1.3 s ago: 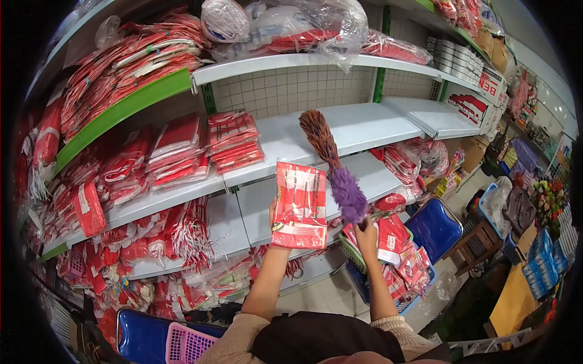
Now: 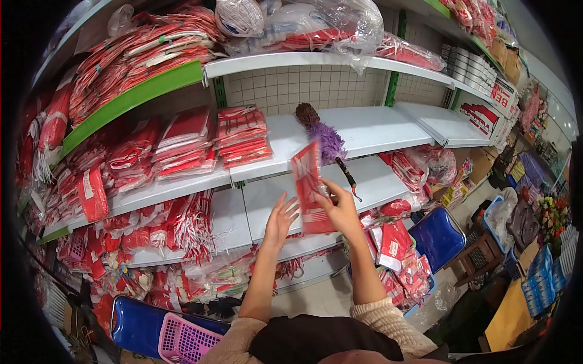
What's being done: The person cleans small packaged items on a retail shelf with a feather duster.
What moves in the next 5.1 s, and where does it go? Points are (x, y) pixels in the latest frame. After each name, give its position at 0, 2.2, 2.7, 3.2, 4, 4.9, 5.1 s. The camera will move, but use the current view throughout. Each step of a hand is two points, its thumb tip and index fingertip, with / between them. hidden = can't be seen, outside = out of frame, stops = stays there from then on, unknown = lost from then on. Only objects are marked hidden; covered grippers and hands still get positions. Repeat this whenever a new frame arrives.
brown and purple feather duster: (326, 142) (323, 234) (333, 152) (336, 142) stops
red and white flag packet: (311, 188) hidden hidden hidden (279, 144) (246, 120) (246, 122)
right hand: (315, 199)/(316, 181) (353, 264)/(356, 257) (358, 188)/(363, 184) (325, 195)/(319, 181) (295, 125)/(296, 125) (251, 109)/(254, 106) (254, 103)/(253, 110)

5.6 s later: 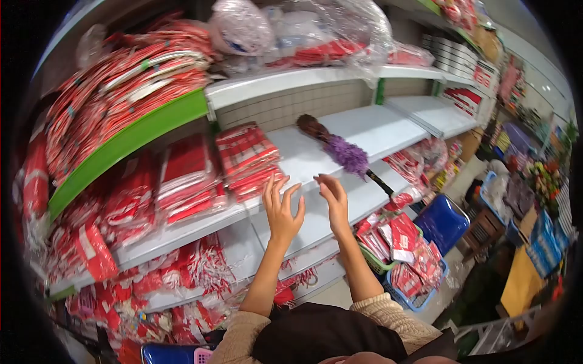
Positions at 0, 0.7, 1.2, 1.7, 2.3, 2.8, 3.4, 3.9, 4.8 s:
red and white flag packet: hidden (408, 281) (408, 281) (402, 275) (411, 282) (433, 279) (438, 262) (400, 237) (316, 225)
left hand: (301, 198)/(298, 186) (429, 251)/(432, 243) (430, 267)/(432, 263) (399, 279)/(397, 277) (410, 284)/(402, 281) (438, 266)/(437, 259) (440, 250)/(438, 241) (389, 238)/(391, 225) (292, 221)/(306, 212)
right hand: (323, 185)/(321, 176) (438, 267)/(436, 264) (431, 287)/(431, 284) (398, 283)/(405, 281) (413, 288)/(412, 289) (449, 274)/(445, 275) (448, 269)/(448, 265) (419, 241)/(420, 233) (364, 199)/(368, 190)

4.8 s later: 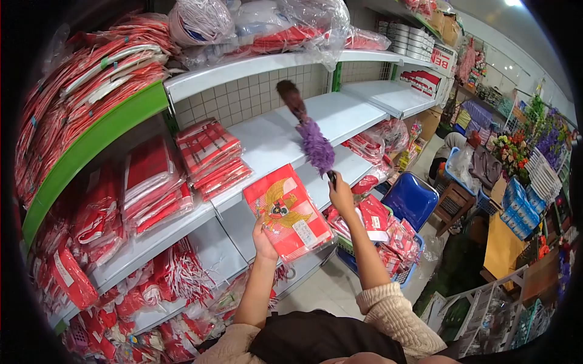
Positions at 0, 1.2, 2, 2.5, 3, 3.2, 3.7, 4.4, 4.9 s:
brown and purple feather duster: (312, 138) (312, 226) (319, 242) (318, 242) (310, 141) (300, 140) (304, 140) (304, 140) (310, 155)
red and white flag packet: (287, 214) (301, 200) (299, 212) (301, 220) (294, 231) (293, 231) (305, 209) (304, 216) hidden
left hand: (262, 213)/(275, 202) (268, 211)/(283, 198) (269, 219)/(282, 209) (267, 232)/(280, 217) (265, 234)/(278, 215) (263, 233)/(275, 215) (283, 209)/(283, 201) (272, 209)/(297, 188) unknown
right hand: (331, 183)/(334, 173) (354, 242)/(352, 236) (359, 250)/(358, 245) (355, 250)/(354, 246) (341, 157)/(339, 146) (325, 151)/(324, 139) (320, 195)/(311, 186) (315, 180)/(312, 164) (340, 198)/(343, 189)

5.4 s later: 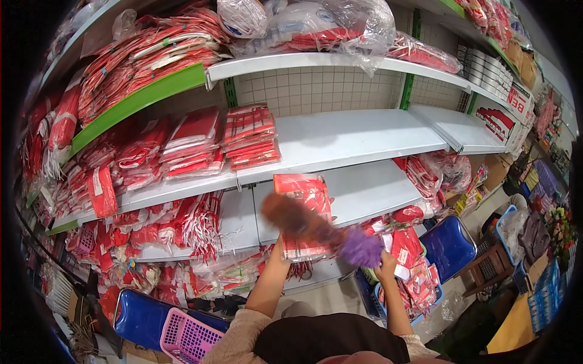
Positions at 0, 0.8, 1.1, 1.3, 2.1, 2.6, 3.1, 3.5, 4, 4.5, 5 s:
brown and purple feather duster: (343, 240) (348, 233) (347, 229) (343, 234) (345, 144) stops
red and white flag packet: hidden (294, 221) (297, 223) (291, 223) (295, 218) (288, 203) (274, 136) (258, 123) (252, 127) stops
right hand: (374, 258)/(379, 255) (380, 266)/(384, 262) (374, 267)/(377, 260) (374, 269)/(379, 264) (372, 169)/(372, 158) (309, 191)/(307, 180) (287, 115)/(287, 108) (264, 113)/(274, 105) (295, 198)/(296, 195) (392, 284)/(393, 282) (402, 315)/(403, 314)

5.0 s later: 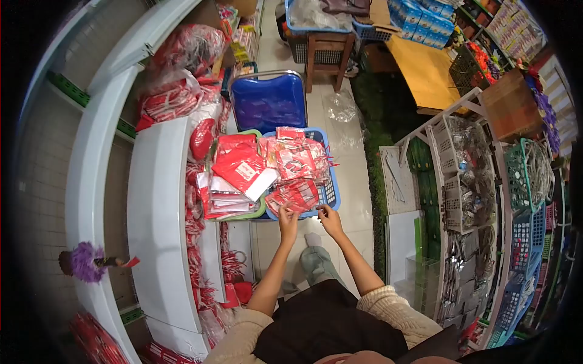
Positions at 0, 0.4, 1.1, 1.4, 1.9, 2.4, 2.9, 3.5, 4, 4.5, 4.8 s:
brown and purple feather duster: (89, 262) (89, 262) (89, 262) (89, 262) (89, 262) (89, 262) (89, 262) (82, 265) (127, 237) (122, 192) (152, 259)
red and white flag packet: (294, 196) (295, 194) (292, 192) (299, 186) (263, 202) (165, 294) outside outside hidden hidden hidden
left hand: (297, 212)/(289, 202) (298, 211)/(287, 200) (293, 203)/(281, 194) (286, 185)/(281, 173) (240, 205)/(228, 190) (151, 325)/(125, 302) outside/(131, 344) outside/(133, 354) unknown
right hand: (319, 211)/(318, 208) (313, 199)/(315, 195) (303, 195)/(303, 193) (312, 167)/(306, 171) (285, 190)/(278, 169) (179, 292)/(169, 278) outside (105, 278)/(89, 268) (172, 250)/(157, 228) (180, 218)/(176, 209) (201, 242)/(195, 235)

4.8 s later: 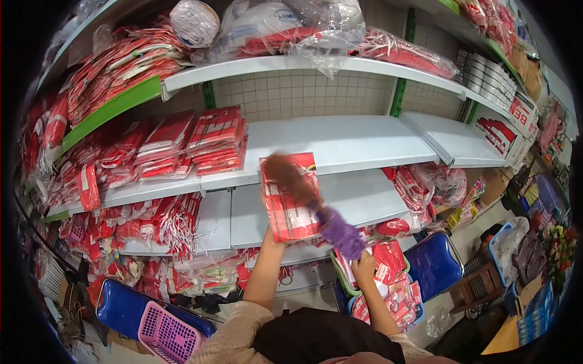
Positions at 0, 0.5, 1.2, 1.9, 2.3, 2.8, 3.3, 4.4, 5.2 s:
brown and purple feather duster: (326, 216) (335, 206) (316, 225) (328, 149) (331, 155) (331, 155) (331, 155) (309, 228) (313, 249)
right hand: (356, 256)/(359, 250) (353, 253)/(356, 246) (344, 261)/(348, 250) (350, 167)/(351, 156) (297, 203)/(307, 182) (306, 203)/(307, 191) (305, 209)/(309, 197) (353, 263)/(354, 250) (353, 267)/(356, 257)

